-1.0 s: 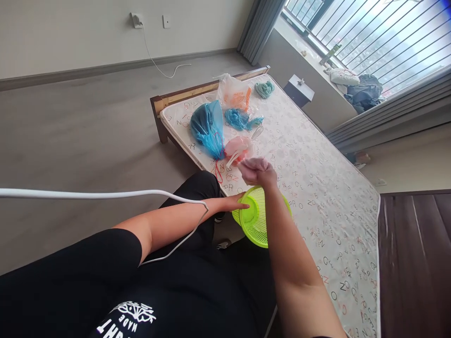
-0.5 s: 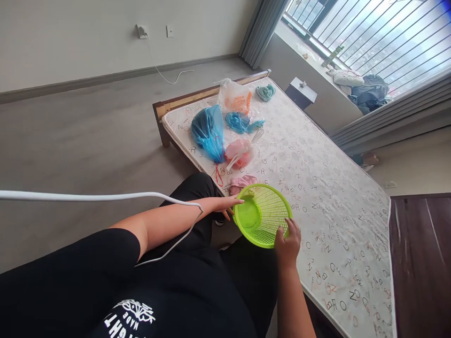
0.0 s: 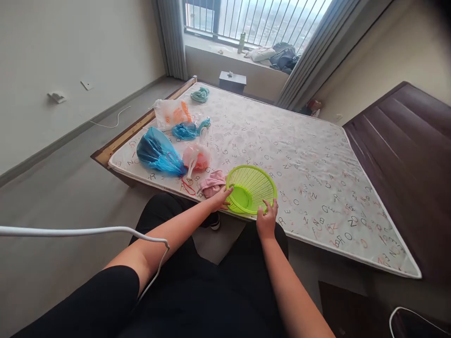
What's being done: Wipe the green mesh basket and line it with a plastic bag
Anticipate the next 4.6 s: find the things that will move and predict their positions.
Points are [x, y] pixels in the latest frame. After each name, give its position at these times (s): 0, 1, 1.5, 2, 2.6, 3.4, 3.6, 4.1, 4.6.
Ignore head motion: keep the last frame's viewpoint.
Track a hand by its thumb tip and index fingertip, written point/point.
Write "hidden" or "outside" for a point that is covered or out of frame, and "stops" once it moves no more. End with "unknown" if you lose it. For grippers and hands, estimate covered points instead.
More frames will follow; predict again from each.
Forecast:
green mesh basket: [241, 195] [251, 183] stops
white plastic bag with orange print: [196, 158] [196, 158] [198, 158] [197, 157] [197, 156] [214, 240] [217, 228] [214, 224] [209, 215]
crumpled red plastic bag: hidden hidden hidden hidden hidden [221, 248] [223, 240] [224, 238] [216, 230]

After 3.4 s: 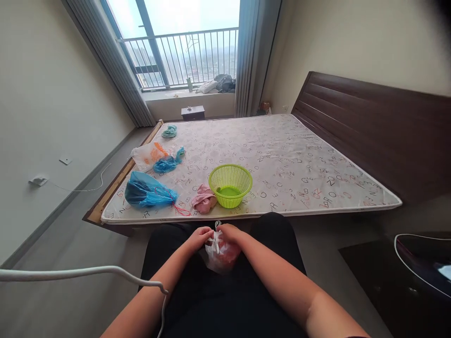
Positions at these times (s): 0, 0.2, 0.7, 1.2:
white plastic bag with orange print: [221, 250] [221, 237] [217, 234] [210, 229]
crumpled red plastic bag: [226, 252] [226, 244] [226, 240] [218, 238]
left hand: [216, 232]/[214, 239] [207, 219]/[208, 214] [204, 222]/[204, 223] [186, 220]/[187, 214]
right hand: [220, 238]/[218, 233] [221, 228]/[219, 224] [226, 221]/[227, 221] [225, 227]/[229, 223]

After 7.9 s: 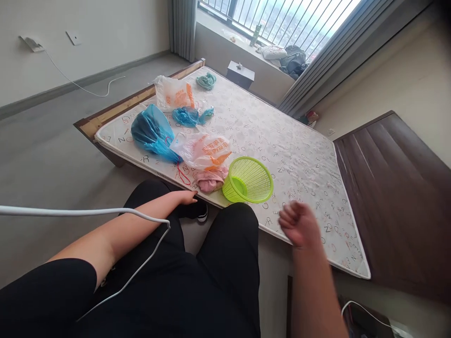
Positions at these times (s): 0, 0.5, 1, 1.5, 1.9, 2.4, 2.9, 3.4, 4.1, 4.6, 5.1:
blue drawstring plastic bag: [154, 133] [154, 133] [152, 133] [149, 156] [180, 175] [201, 181] [198, 185] stops
left hand: [199, 203]/[199, 194] [196, 185]/[196, 184] [172, 154]/[172, 154] [154, 175]/[154, 175] [182, 195]/[185, 188] [205, 208]/[200, 191] [198, 195]/[198, 196] [205, 211]/[209, 202] [206, 204]/[205, 202] [203, 203]/[203, 201] [206, 207]/[204, 208]
right hand: [295, 199]/[302, 217] [274, 197]/[273, 212] [270, 204]/[270, 217] [211, 208]/[214, 216] [195, 202]/[189, 190] [210, 204]/[214, 191] unknown

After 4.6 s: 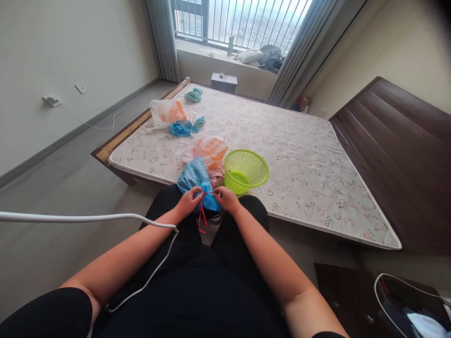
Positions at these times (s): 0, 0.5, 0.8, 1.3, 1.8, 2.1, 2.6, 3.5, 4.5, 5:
left hand: [204, 194]/[204, 193] [208, 198]/[207, 200] [210, 204]/[208, 205] [211, 206]/[206, 206] [210, 208]/[202, 210] [206, 198]/[202, 201] [198, 191]/[197, 193] [196, 186]/[209, 193] [164, 180]/[174, 184] [178, 177]/[183, 173]
right hand: [212, 194]/[211, 193] [211, 198]/[212, 197] [211, 198]/[211, 197] [216, 196]/[217, 195] [220, 195]/[219, 193] [217, 200]/[214, 196] [234, 186]/[234, 185] [218, 193]/[217, 188] [250, 185]/[250, 182] [247, 183]/[245, 177]

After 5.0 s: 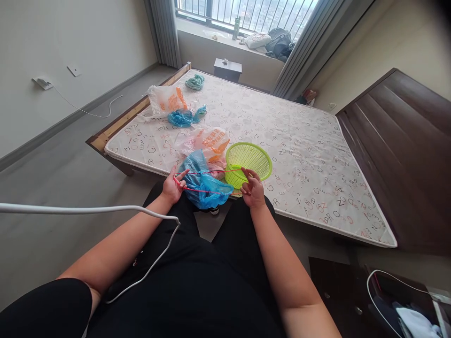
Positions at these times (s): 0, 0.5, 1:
left hand: [177, 169]/[182, 165] [202, 185]/[203, 189] [206, 195]/[205, 181]
right hand: [248, 178]/[247, 171] [215, 197]/[215, 188] [233, 180]/[230, 180]

